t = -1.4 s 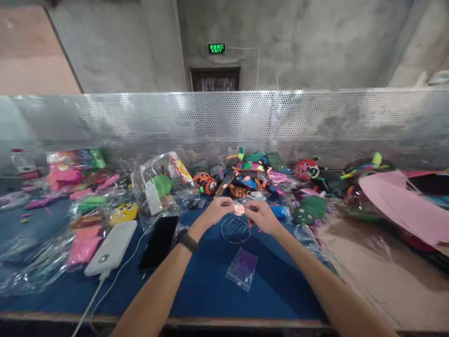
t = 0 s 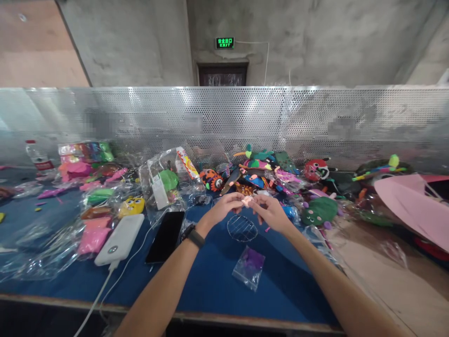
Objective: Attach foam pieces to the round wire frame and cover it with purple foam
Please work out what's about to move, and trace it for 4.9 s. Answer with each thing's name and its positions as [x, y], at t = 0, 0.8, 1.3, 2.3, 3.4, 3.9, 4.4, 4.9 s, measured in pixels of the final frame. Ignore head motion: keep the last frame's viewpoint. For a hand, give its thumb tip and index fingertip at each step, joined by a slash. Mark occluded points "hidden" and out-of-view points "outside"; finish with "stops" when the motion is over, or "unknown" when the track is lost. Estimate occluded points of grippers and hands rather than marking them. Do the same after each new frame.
small clear bag of pale pink foam: [247, 200] [241, 200] [249, 203] [253, 200] [251, 197] [255, 192] [252, 197] [251, 198]
left hand: [246, 204]/[248, 204] [236, 203]/[233, 206] [248, 210]/[256, 203] [252, 197]/[251, 201] [251, 198]/[251, 203] [248, 198]/[248, 202] [246, 192]/[244, 206] [240, 188]/[241, 206]
right hand: [250, 203]/[252, 207] [241, 209]/[246, 215] [250, 210]/[255, 214] [255, 200]/[257, 210] [251, 202]/[254, 209] [259, 195]/[260, 198] [255, 198]/[258, 205] [256, 201]/[256, 204]

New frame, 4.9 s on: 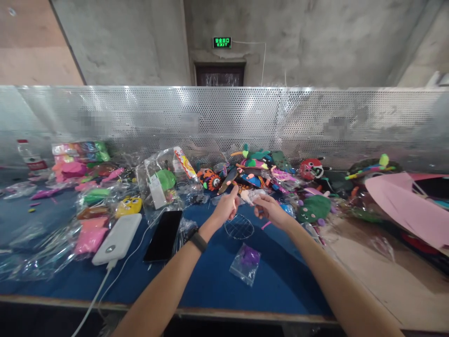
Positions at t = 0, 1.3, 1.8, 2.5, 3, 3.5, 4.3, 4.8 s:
small clear bag of pale pink foam: [248, 197] [247, 201] [246, 198] [247, 197] [243, 193] [234, 197] [249, 198] [251, 196]
left hand: [237, 186]/[238, 205] [246, 198]/[244, 203] [241, 194]/[241, 188] [246, 201]/[244, 200] [237, 192]/[243, 196] [236, 191]/[241, 197] [245, 201]/[244, 205] [241, 197]/[238, 205]
right hand: [253, 200]/[253, 203] [248, 208]/[251, 209] [249, 200]/[251, 201] [251, 196]/[252, 198] [253, 199]/[247, 197] [240, 214]/[231, 207] [257, 198]/[253, 196] [258, 195]/[257, 197]

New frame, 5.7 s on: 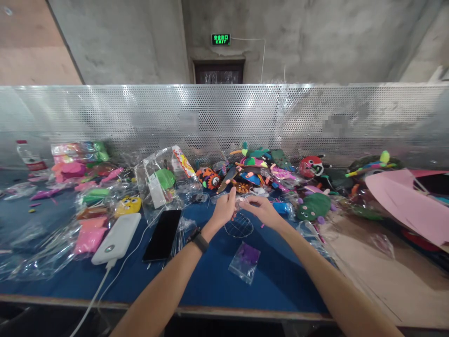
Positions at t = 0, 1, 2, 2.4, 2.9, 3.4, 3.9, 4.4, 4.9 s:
left hand: [236, 189]/[236, 208] [236, 187]/[235, 204] [240, 191]/[238, 201] [234, 188]/[232, 203] [235, 190]/[233, 199] [233, 193]/[230, 199] [233, 188]/[226, 187] [229, 182]/[227, 189] [229, 183]/[228, 202]
right hand: [242, 204]/[242, 210] [237, 204]/[238, 215] [242, 203]/[248, 216] [245, 198]/[243, 209] [245, 199]/[250, 214] [245, 199]/[252, 213] [246, 198]/[247, 210] [250, 195]/[247, 205] [250, 194]/[247, 204]

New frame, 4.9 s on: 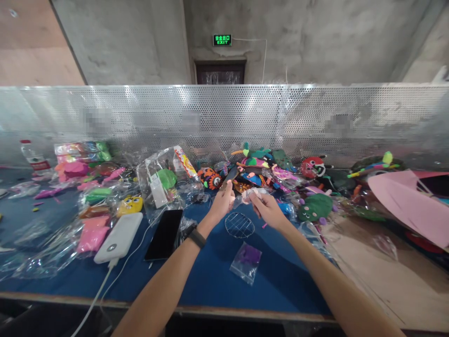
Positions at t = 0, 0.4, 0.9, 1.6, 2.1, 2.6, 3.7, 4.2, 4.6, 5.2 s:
left hand: [230, 183]/[230, 202] [240, 191]/[238, 196] [243, 193]/[245, 194] [246, 194]/[246, 198] [245, 195]/[247, 195] [241, 192]/[239, 203] [245, 194]/[245, 201] [243, 195]/[244, 200] [243, 198]/[243, 202] [243, 193]/[242, 201]
right hand: [251, 195]/[249, 205] [249, 197]/[250, 204] [247, 199]/[249, 207] [251, 196]/[246, 201] [253, 202]/[248, 205] [247, 210]/[241, 218] [246, 200]/[248, 209] [246, 200]/[250, 213] [244, 211]/[248, 216] [245, 212]/[247, 224]

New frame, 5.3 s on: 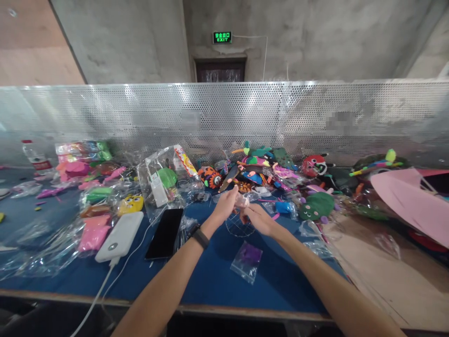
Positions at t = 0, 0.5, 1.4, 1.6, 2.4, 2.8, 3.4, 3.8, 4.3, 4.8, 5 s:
small clear bag of pale pink foam: [242, 201] [247, 196] [250, 194] [250, 194] [250, 203] [250, 200] [247, 203] [250, 205] [251, 199] [252, 197] [257, 193]
left hand: [238, 187]/[239, 201] [231, 186]/[233, 195] [231, 199]/[231, 199] [234, 200]/[235, 198] [248, 199]/[246, 207] [246, 197]/[244, 204] [246, 199]/[243, 205] [247, 199]/[245, 206] [242, 190]/[245, 201] [243, 191]/[240, 205] [239, 188]/[242, 198]
right hand: [245, 211]/[246, 224] [251, 204]/[239, 203] [253, 202]/[242, 201] [254, 202]/[245, 205] [255, 208]/[251, 214] [254, 207]/[256, 213] [253, 214]/[242, 216] [245, 210]/[244, 218] [246, 203]/[249, 215] [248, 200]/[249, 209] [253, 196]/[252, 205]

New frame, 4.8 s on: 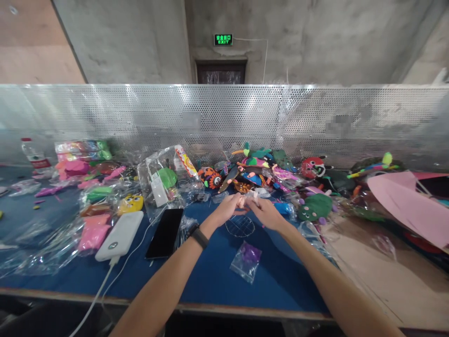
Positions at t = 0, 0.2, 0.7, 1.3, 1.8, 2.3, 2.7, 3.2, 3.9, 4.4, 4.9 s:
small pale pink foam piece: [241, 201] [239, 198] [242, 199] [237, 199] [237, 198] [237, 198] [235, 198] [236, 200] [230, 197] stops
left hand: [242, 192]/[239, 206] [239, 189]/[241, 198] [244, 194]/[247, 199] [240, 189]/[239, 203] [239, 189]/[234, 205] [249, 196]/[248, 203] [247, 197]/[245, 204] [249, 200]/[244, 207] [247, 197]/[245, 202] [245, 200]/[242, 205] [242, 194]/[243, 199]
right hand: [248, 201]/[248, 209] [253, 197]/[251, 205] [253, 194]/[251, 200] [254, 195]/[251, 201] [254, 196]/[252, 202] [254, 197]/[249, 196] [252, 195]/[246, 195] [254, 192]/[246, 190] [251, 201]/[252, 208] unknown

